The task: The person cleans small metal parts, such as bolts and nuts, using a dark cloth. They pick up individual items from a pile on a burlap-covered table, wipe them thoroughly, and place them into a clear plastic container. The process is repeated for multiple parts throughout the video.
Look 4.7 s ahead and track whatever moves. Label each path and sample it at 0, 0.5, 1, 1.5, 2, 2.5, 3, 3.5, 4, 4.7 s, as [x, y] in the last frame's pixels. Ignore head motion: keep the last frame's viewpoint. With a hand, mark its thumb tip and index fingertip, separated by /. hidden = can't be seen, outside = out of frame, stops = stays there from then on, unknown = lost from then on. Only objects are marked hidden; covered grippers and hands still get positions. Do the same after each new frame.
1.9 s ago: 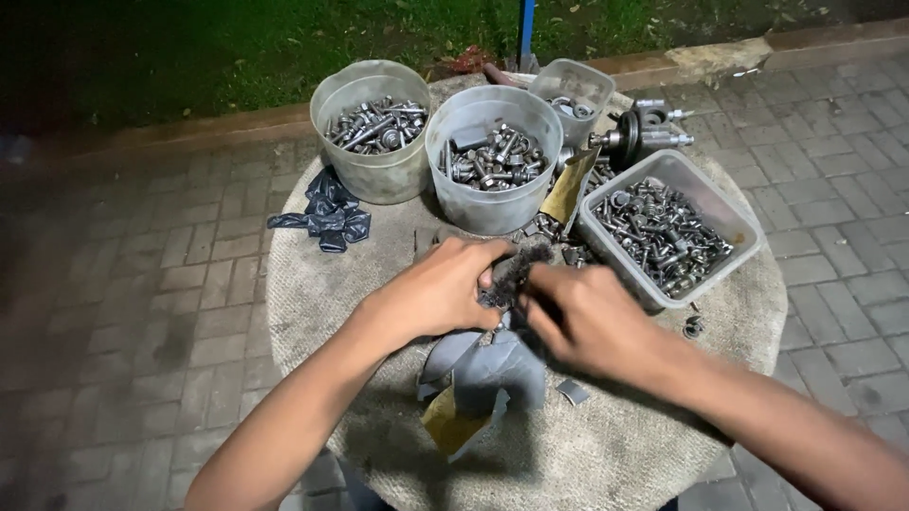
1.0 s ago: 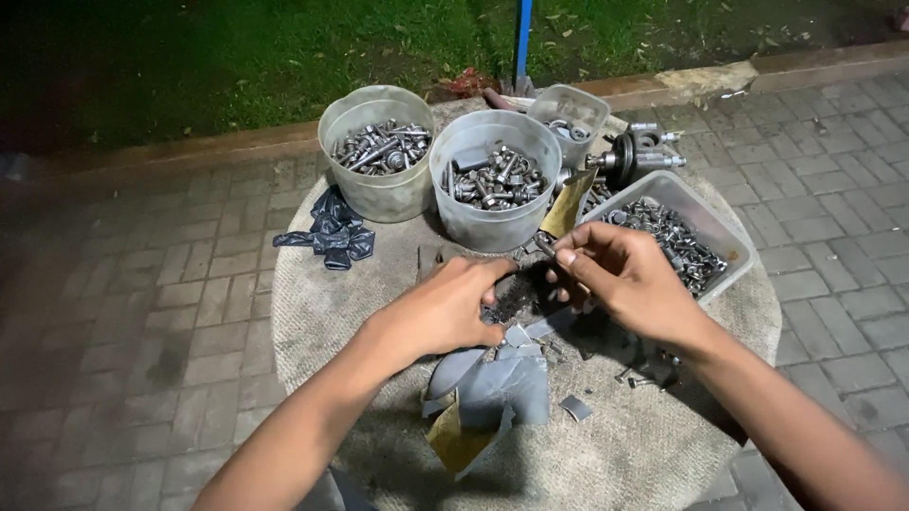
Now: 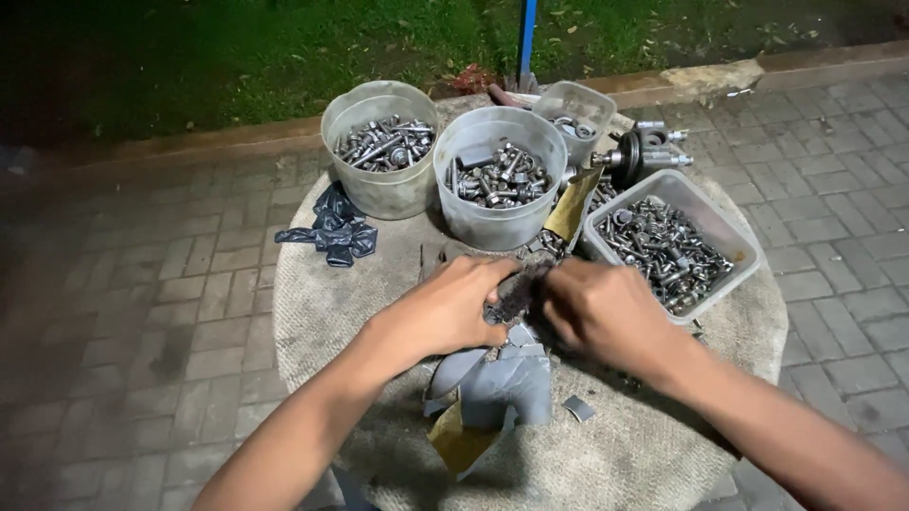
small metal bolt: [540, 292] [519, 312] [513, 301] [528, 281] [525, 280] [513, 302] [522, 305] [542, 276] [540, 280] [528, 305]
left hand: [496, 342]/[510, 280] [498, 340]/[508, 284] [503, 338]/[512, 288] [501, 345]/[509, 297] [503, 347]/[506, 297] [505, 348]/[503, 310] [503, 347]/[508, 300] [502, 347]/[510, 297] [504, 350]/[502, 310] [500, 353]/[506, 306]
right hand: [549, 309]/[564, 312] [530, 335]/[545, 336] [523, 326]/[534, 326] [535, 298]/[551, 303] [532, 294]/[550, 298] [528, 325]/[534, 324] [537, 324]/[539, 329] [550, 301]/[560, 295] [552, 306]/[555, 291] [534, 329]/[542, 316]

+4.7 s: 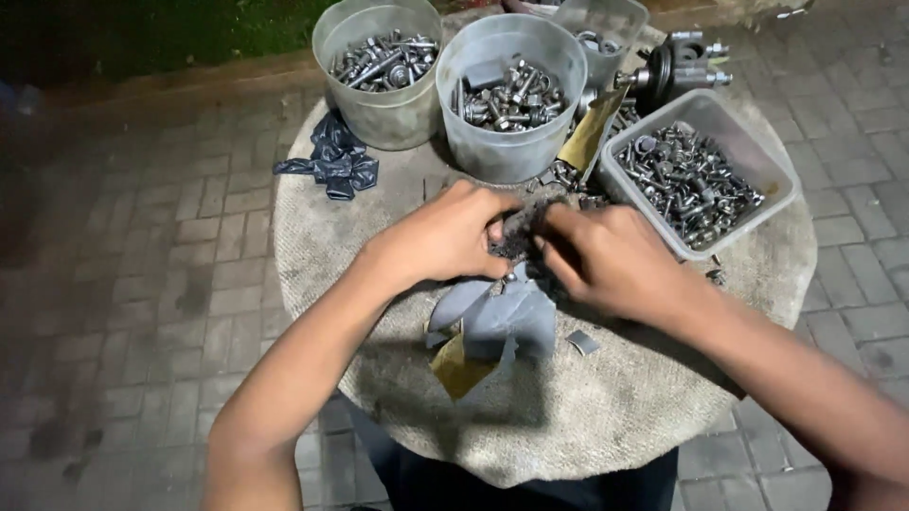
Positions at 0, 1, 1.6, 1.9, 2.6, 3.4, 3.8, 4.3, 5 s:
small metal bolt: [537, 234] [552, 212] [548, 221] [536, 239] [552, 208] [556, 206] [540, 226] [554, 206] [534, 243]
left hand: [504, 282]/[513, 235] [501, 274]/[515, 206] [503, 272]/[514, 223] [507, 271]/[514, 231] [505, 268]/[507, 235] [505, 275]/[504, 244] [502, 273]/[506, 241] stops
right hand: [541, 259]/[550, 246] [555, 240]/[563, 228] [552, 244]/[556, 243] [539, 260]/[548, 258] [554, 227]/[564, 226] [553, 226]/[572, 227] [543, 249]/[554, 250] [557, 227]/[571, 222] [536, 266]/[543, 259]

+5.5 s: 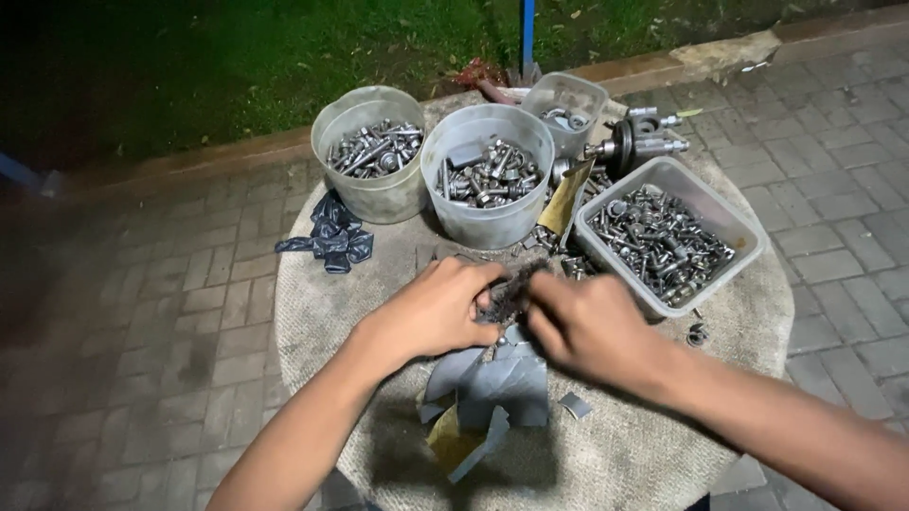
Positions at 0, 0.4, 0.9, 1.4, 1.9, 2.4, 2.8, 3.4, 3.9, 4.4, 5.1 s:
dark grey cloth: hidden [499, 270] [502, 242] [533, 249] [533, 273] [525, 234] [507, 237] [479, 242] [455, 247] [455, 247] [499, 261]
small metal bolt: [525, 299] [536, 258] [524, 272] [542, 274] [531, 307] [674, 193] hidden hidden hidden hidden hidden
small round-headed bolt: hidden hidden hidden hidden hidden hidden hidden [690, 243] [632, 243] [595, 261] [519, 293]
left hand: [494, 338]/[491, 307] [498, 310]/[493, 273] [483, 261]/[488, 251] [507, 279]/[529, 257] [510, 286]/[529, 275] [525, 272]/[527, 248] [625, 223]/[657, 207] [668, 267]/[676, 230] [628, 246]/[633, 238] [594, 250]/[594, 250] [488, 352]/[499, 276]
right hand: [530, 321]/[536, 315] [546, 269]/[537, 262] [545, 281]/[535, 266] [533, 270]/[530, 273] [533, 322]/[530, 328] [689, 220]/[673, 203] [711, 268]/[721, 272] [695, 254]/[688, 238] [628, 254]/[634, 241] [583, 284]/[589, 268] [530, 306]/[534, 303]

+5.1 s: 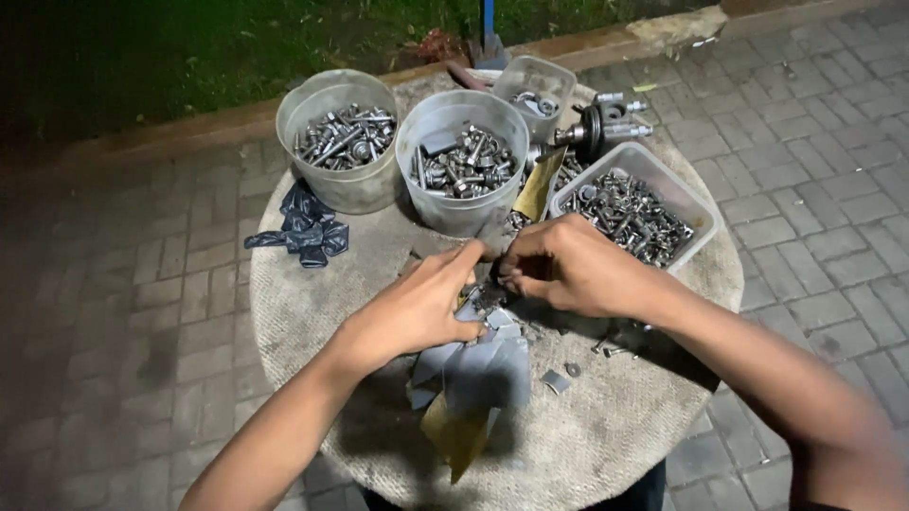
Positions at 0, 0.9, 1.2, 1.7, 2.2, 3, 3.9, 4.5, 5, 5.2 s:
dark grey cloth: [483, 247] [477, 252] [451, 258] stops
small round-headed bolt: [504, 278] [504, 263] [502, 286] [498, 289] [498, 283] [503, 269] [503, 274] [499, 288] [503, 269] [516, 255]
left hand: [478, 336]/[484, 262] [487, 315]/[480, 244] [484, 319]/[471, 266] [506, 309]/[484, 282] [497, 315]/[477, 286] [502, 310]/[483, 281] stops
right hand: [516, 291]/[519, 287] [511, 268]/[515, 268] [498, 284]/[504, 288] [500, 292]/[511, 294] [503, 287]/[517, 290] [505, 279]/[522, 280] [498, 283]/[517, 291] [498, 295]/[516, 298] [501, 276]/[521, 283] [517, 255]/[522, 256]

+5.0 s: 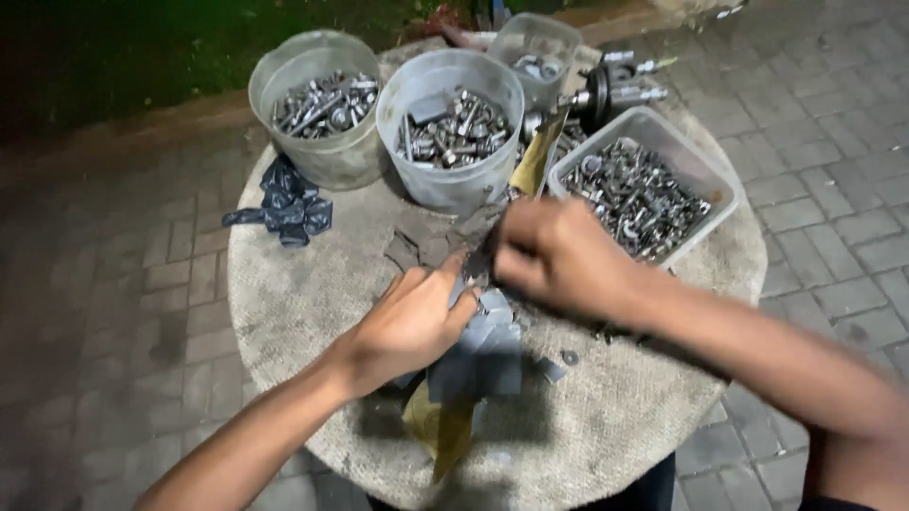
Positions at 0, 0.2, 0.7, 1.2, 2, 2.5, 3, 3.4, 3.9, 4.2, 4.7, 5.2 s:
small round-headed bolt: [491, 251] [503, 235] [546, 251] [491, 248] [488, 233] [487, 269] [479, 269] [480, 267] [482, 262] [497, 224] [489, 244] [486, 263]
left hand: [484, 293]/[469, 268] [486, 290]/[470, 262] [478, 300]/[463, 269] [480, 300]/[467, 276] [484, 303]/[469, 274] [485, 305]/[470, 275] [483, 306]/[467, 271] [467, 293]/[472, 262] [468, 287]/[469, 249] [470, 287]/[466, 245] [473, 289]/[472, 254] [473, 289]/[469, 277]
right hand: [489, 259]/[513, 267] [504, 235]/[510, 236] [553, 253]/[546, 245] [498, 247]/[497, 243] [507, 253]/[516, 250] [503, 285]/[499, 276] [482, 286]/[491, 278] [486, 267]/[489, 279] [491, 258]/[495, 277] [504, 235]/[514, 231] [500, 238]/[501, 259] [483, 263]/[490, 275]

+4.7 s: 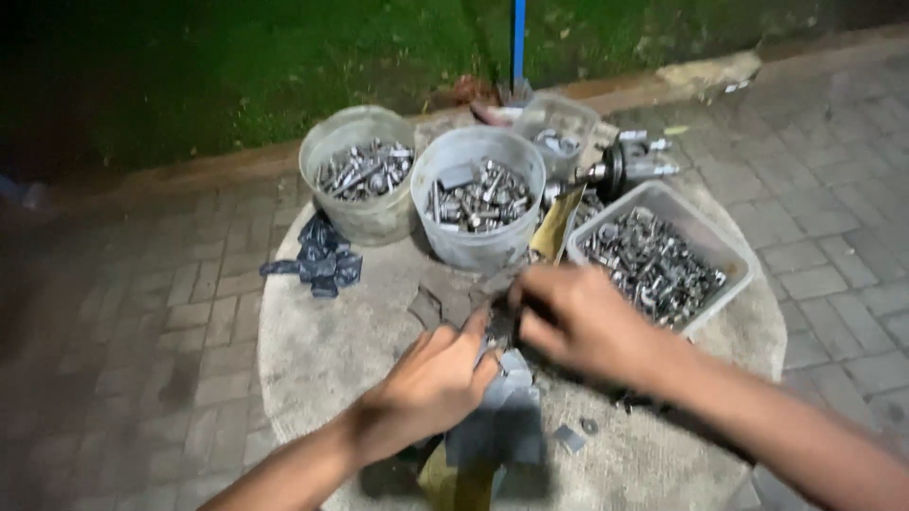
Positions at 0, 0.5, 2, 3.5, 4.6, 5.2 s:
small round-headed bolt: [513, 305] [510, 324] [523, 306] [528, 295] [517, 320] [520, 309]
left hand: [497, 348]/[496, 313] [497, 349]/[492, 336] [492, 349]/[488, 302] stops
right hand: [523, 301]/[523, 320] [507, 324]/[512, 336] [535, 299]/[535, 320] [536, 291]/[538, 312] [524, 325]/[531, 335] [517, 312]/[525, 319]

